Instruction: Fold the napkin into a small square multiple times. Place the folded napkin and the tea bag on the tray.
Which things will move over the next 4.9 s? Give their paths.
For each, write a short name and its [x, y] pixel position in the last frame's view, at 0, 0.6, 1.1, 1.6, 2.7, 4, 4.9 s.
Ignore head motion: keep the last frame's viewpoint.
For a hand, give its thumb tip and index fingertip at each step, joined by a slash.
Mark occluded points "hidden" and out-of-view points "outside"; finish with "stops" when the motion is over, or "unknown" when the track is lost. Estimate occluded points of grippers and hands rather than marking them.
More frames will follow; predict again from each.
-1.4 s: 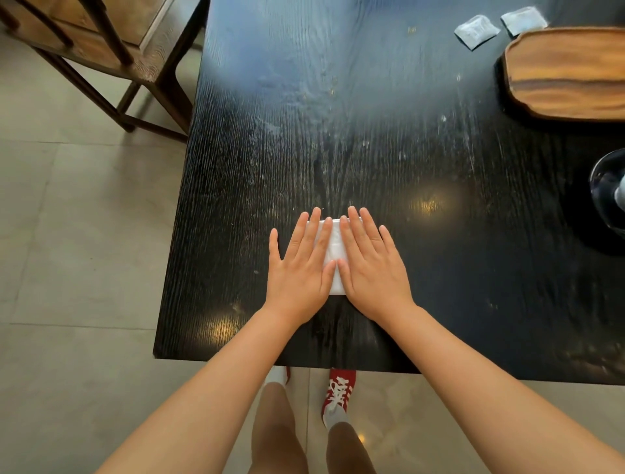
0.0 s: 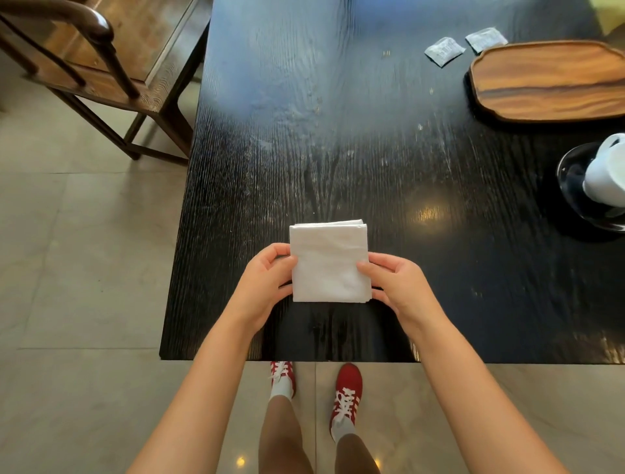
folded white napkin: [330, 262] [359, 280] [437, 272] [476, 202] [557, 57] [533, 84] [531, 88]
left hand: [297, 259]/[306, 252] [328, 271]/[329, 265] [395, 275]/[401, 250] [437, 191]/[440, 174] [530, 55]/[527, 44] [539, 94]/[528, 57] [438, 54]/[430, 51]
right hand: [359, 265]/[356, 255] [394, 283]/[395, 276] [486, 282]/[473, 266] [523, 213]/[516, 198] [594, 56]/[583, 52] [549, 89]/[548, 66] [491, 38]/[490, 38]

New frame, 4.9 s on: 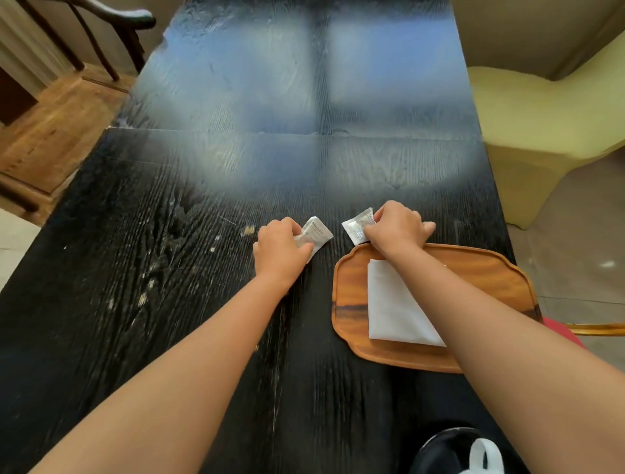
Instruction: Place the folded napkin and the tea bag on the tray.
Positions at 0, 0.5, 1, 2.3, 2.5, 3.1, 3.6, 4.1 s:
small tea bag packet: [313, 236] [276, 256] hidden hidden hidden hidden hidden hidden
small tea bag packet: [359, 227] [301, 261] [293, 289] [370, 309] [422, 306] [507, 312] [495, 304] [499, 305]
left hand: [306, 240]/[298, 234] [269, 261]/[279, 253] [282, 290]/[287, 273] [350, 316]/[357, 311] [405, 313]/[410, 310] [534, 364]/[523, 313] [531, 371]/[510, 311] [523, 377]/[508, 325]
right hand: [375, 224]/[377, 220] [304, 250]/[304, 247] [308, 271]/[306, 270] [390, 275]/[386, 276] [441, 277]/[439, 276] [503, 299]/[507, 299] [491, 288]/[488, 287] [510, 287]/[505, 284]

